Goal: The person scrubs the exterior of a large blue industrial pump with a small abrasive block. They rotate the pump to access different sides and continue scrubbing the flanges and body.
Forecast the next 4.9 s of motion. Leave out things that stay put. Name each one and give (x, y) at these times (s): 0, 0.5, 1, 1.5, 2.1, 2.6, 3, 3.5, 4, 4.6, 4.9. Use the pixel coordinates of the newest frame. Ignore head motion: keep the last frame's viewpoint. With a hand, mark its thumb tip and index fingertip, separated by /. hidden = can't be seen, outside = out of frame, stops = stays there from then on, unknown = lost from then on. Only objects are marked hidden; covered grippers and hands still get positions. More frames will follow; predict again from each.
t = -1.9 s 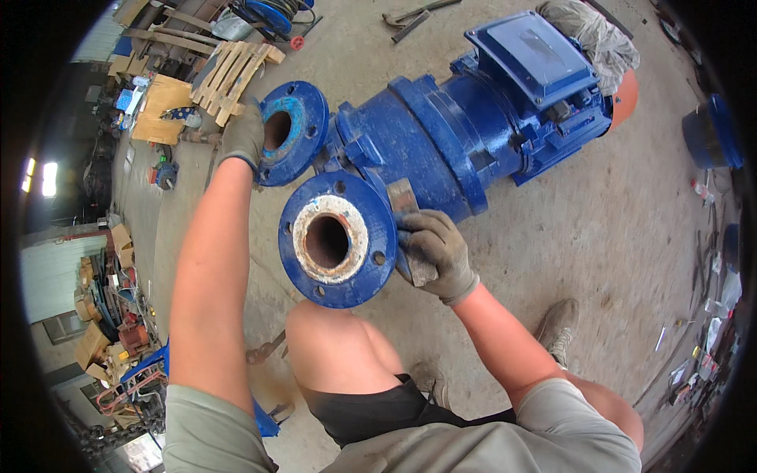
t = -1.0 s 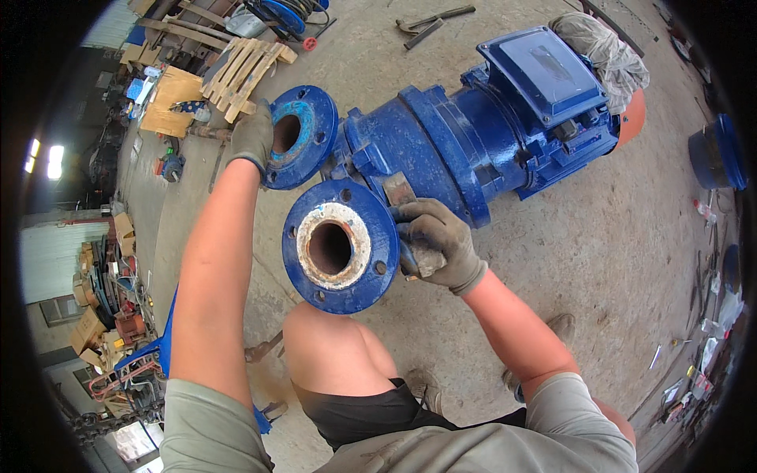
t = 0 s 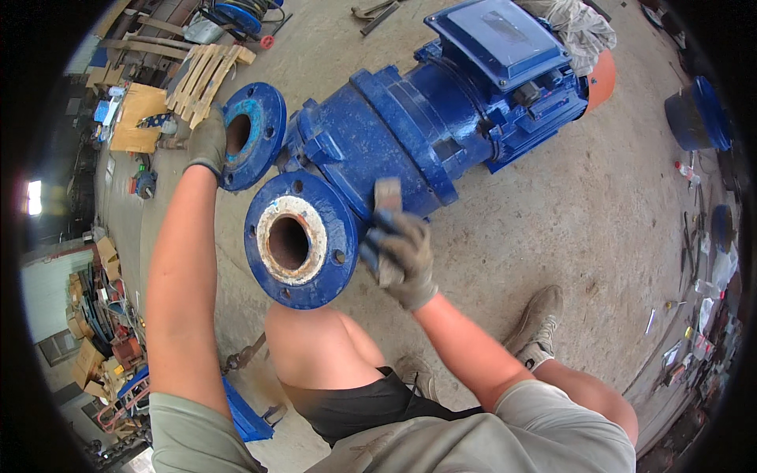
flat gray scraper (abrasive block): (389, 232) (390, 221) (376, 237) (366, 244) (385, 238) (430, 249) (454, 243) (443, 250) (431, 237) (441, 239) (443, 244)
left hand: (215, 108)/(212, 112) (213, 103)/(210, 115) (215, 102)/(207, 106) (214, 101)/(208, 111) (207, 99)/(208, 113) (209, 97)/(211, 111) (217, 94)/(214, 103) stops
right hand: (361, 247)/(367, 231) (352, 248)/(367, 211) (345, 254)/(368, 212) (341, 251)/(383, 209) (351, 245)/(401, 208) (419, 235)/(427, 206) (433, 222)/(441, 195) (436, 229)/(435, 205) (426, 224)/(429, 200) (429, 220)/(434, 196) (432, 222)/(433, 200)

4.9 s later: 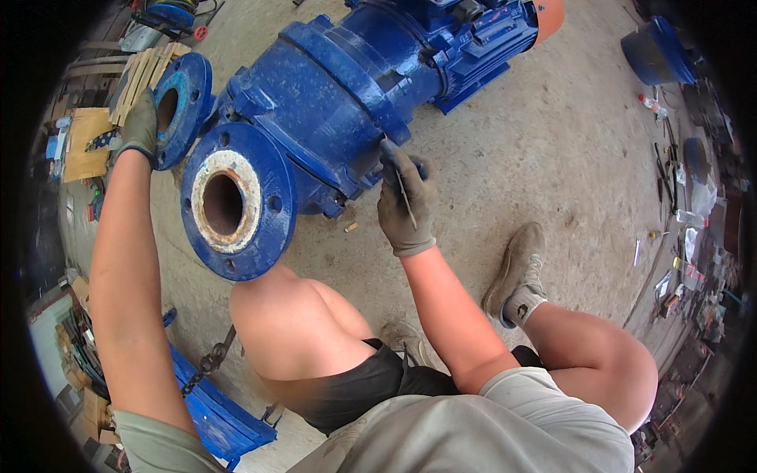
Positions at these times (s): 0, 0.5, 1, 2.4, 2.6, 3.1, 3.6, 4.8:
flat gray scraper (abrasive block): (402, 186) (388, 180) (353, 207) (379, 136) (379, 144) (369, 143) (385, 204) (361, 251)
right hand: (386, 165)/(383, 139) (376, 169)/(374, 138) (352, 185)/(336, 159) (350, 161)/(339, 147) (351, 164)/(341, 152) (347, 155)/(339, 144) (372, 215)/(361, 196) (347, 259)/(342, 244)

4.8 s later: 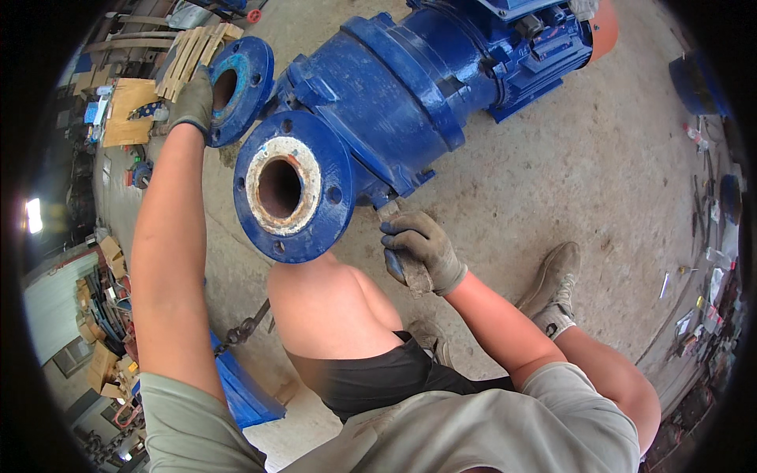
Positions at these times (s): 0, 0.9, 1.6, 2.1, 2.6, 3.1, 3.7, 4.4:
flat gray scraper (abrasive block): (405, 247) (408, 242) (411, 250) (406, 238) (404, 235) (413, 202) (375, 196) (408, 186)
left hand: (199, 67)/(202, 77) (211, 62)/(211, 69) (211, 58)/(214, 64) (212, 59)/(213, 66) (207, 59)/(209, 68) (205, 60)/(205, 76) (191, 61)/(198, 74) (190, 60)/(202, 70)
right hand: (390, 253)/(387, 238) (390, 250)/(390, 231) (393, 246)/(395, 234) (384, 242)/(386, 227) (385, 244)/(387, 227) (379, 202)/(418, 165) (353, 192)/(398, 146) (412, 179)/(431, 165)

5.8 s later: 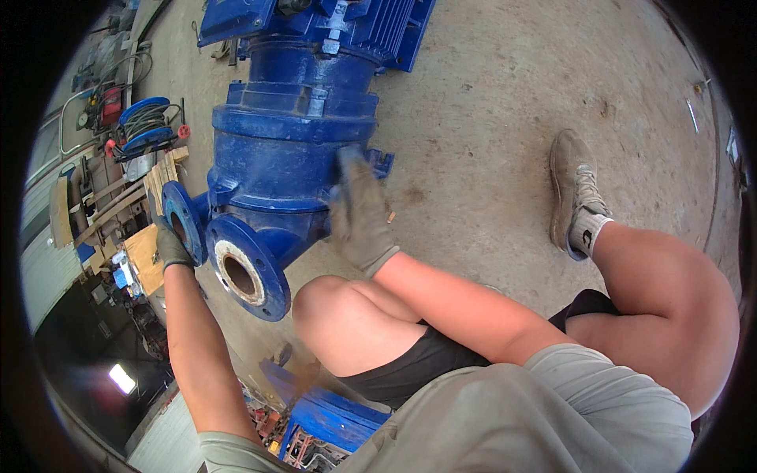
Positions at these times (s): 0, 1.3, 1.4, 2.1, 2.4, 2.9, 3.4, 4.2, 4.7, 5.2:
flat gray scraper (abrasive block): (343, 199) (392, 135) (393, 135) (393, 130) (383, 137) (380, 140) (406, 110) (385, 120) (351, 113) (348, 114)
left hand: (157, 213)/(173, 215) (157, 216)/(169, 210) (157, 216)/(169, 209) (156, 214)/(168, 208) (155, 216)/(167, 210) (156, 216)/(169, 212) (158, 220)/(168, 214) (160, 228)/(173, 222) (165, 225)/(180, 224) (172, 215)/(179, 226)
right hand: (337, 193)/(352, 152) (382, 131)/(388, 142) (380, 131)/(387, 142) (385, 120)/(386, 131) (379, 125)/(381, 131) (375, 130)/(380, 135) (391, 105)/(392, 111) (385, 129)/(364, 117) (367, 134)/(339, 114) (344, 116)/(322, 109)

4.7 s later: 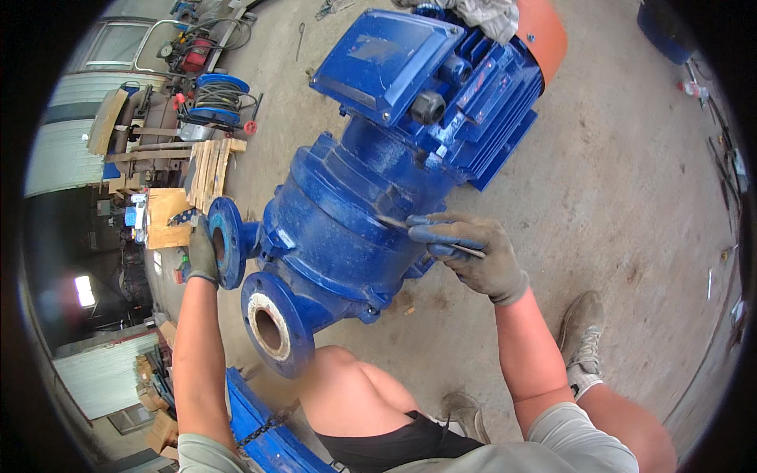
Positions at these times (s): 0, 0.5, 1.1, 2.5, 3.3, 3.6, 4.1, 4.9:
flat gray scraper (abrasive block): (428, 236) (422, 228) (343, 206) (316, 166) (303, 169) (300, 155) (323, 178) (320, 177)
left hand: (199, 215)/(214, 222) (211, 212)/(212, 222) (227, 219)/(229, 221) (227, 226)/(252, 244) (233, 235)/(256, 252) (231, 239)/(254, 256) (226, 249)/(249, 262) (226, 247)/(250, 261)
right hand: (433, 260)/(418, 235) (418, 229)/(401, 211) (377, 222)/(326, 215) (329, 173)/(309, 170) (307, 180)/(295, 175) (297, 163)/(302, 153) (322, 163)/(330, 167) (320, 166)/(323, 170)

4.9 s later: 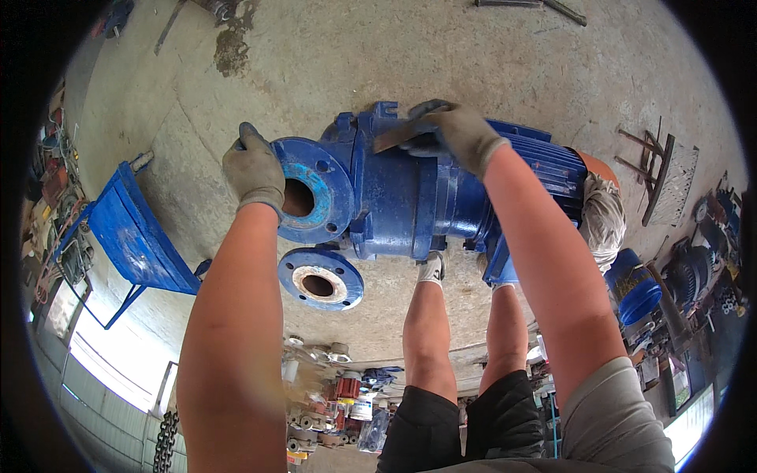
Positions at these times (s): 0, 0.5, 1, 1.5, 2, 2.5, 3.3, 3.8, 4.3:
flat gray scraper (abrasive block): (405, 132) (408, 122) (433, 130) (413, 177) (430, 188) (398, 210) (409, 142) (428, 118) hidden
left hand: (244, 120)/(266, 146) (244, 121)/(265, 145) (244, 121)/(265, 146) (243, 117)/(261, 141) (245, 116)/(262, 138) (243, 117)/(259, 141) (245, 116)/(262, 140) (255, 116)/(271, 136) (275, 115)/(294, 138)
right hand: (416, 131)/(410, 121) (426, 98)/(420, 104) (445, 132)/(435, 114) (429, 171)/(420, 162) (434, 192)/(428, 179) (418, 224)/(411, 206) (423, 134)/(415, 137) (425, 111)/(421, 104) (368, 102)/(380, 92)

